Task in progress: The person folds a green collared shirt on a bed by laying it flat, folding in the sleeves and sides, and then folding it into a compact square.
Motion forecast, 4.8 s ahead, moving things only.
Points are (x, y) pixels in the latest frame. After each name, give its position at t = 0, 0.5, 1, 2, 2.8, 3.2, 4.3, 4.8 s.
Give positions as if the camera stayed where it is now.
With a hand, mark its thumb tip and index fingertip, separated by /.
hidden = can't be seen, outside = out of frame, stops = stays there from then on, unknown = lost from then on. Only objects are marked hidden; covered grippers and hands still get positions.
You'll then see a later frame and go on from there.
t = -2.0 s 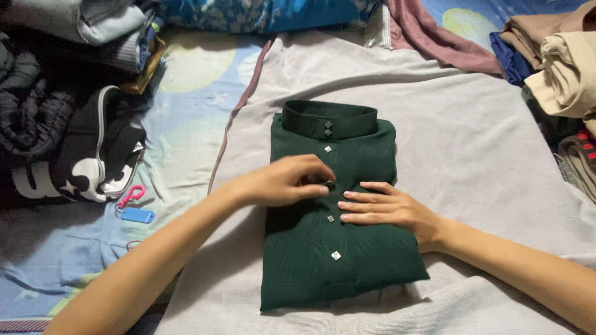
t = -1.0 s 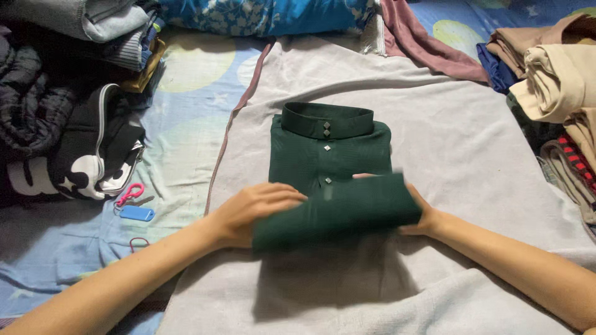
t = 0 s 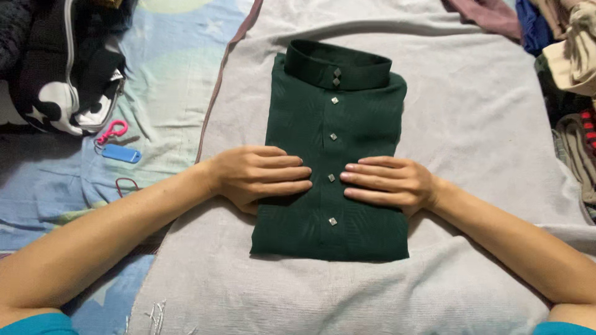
dark green collared shirt: (332, 158) (332, 156) (342, 167) (334, 136) (338, 145) (319, 157) stops
left hand: (280, 203)/(309, 184) (285, 186)/(314, 158) (279, 178)/(290, 174) (290, 135)/(277, 113) (277, 133)/(266, 100) (275, 129)/(282, 135) (284, 105)/(294, 103) (318, 106)/(297, 118)
right hand: (367, 197)/(347, 193) (361, 191)/(338, 178) (388, 191)/(361, 166) (299, 102)/(309, 78) (326, 98)/(330, 111) (312, 97)/(321, 110) (324, 115)/(342, 121) (341, 128)/(350, 128)

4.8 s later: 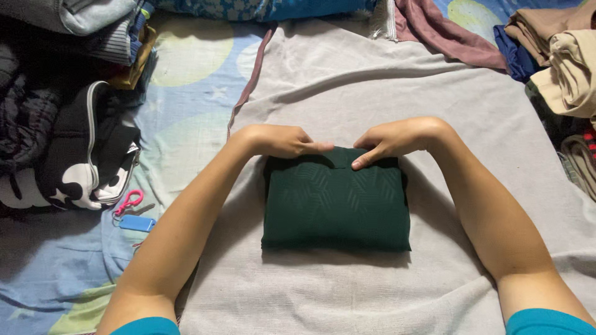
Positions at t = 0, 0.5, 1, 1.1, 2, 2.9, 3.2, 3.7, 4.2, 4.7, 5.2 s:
dark green collared shirt: (335, 200) (334, 190) (332, 194) (332, 197) (319, 130) (313, 131) (323, 135) (463, 191) (504, 151) (470, 167) (471, 161)
left hand: (329, 150)/(308, 159) (309, 155)/(307, 154) (312, 161)/(308, 151) (313, 163)/(307, 144) (281, 97)/(270, 79) (267, 91)/(258, 71) (285, 97)/(277, 81) (321, 123)/(327, 113) (412, 119)/(435, 143) (414, 145)/(398, 114) (425, 137)/(416, 129)
right hand: (353, 168)/(360, 165) (367, 120)/(365, 126) (351, 146)/(358, 142) (347, 158)/(355, 150) (378, 87)/(366, 91) (350, 116)/(339, 125) (357, 124)/(348, 131) (512, 181)/(498, 169) (564, 161)/(552, 148) (508, 162)/(491, 164) (507, 173)/(490, 163)

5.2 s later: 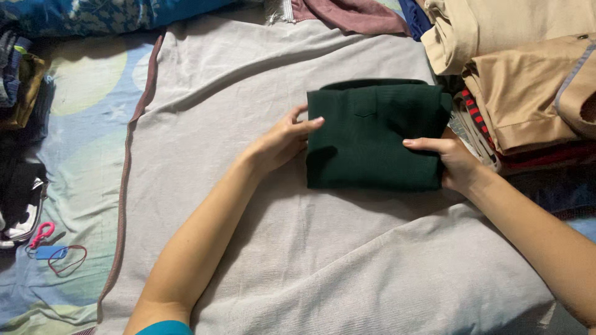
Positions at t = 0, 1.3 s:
dark green collared shirt: (374, 136) (347, 122)
left hand: (319, 121)/(321, 111) (311, 120)/(323, 129)
right hand: (409, 144)/(398, 134) (383, 144)/(384, 115)

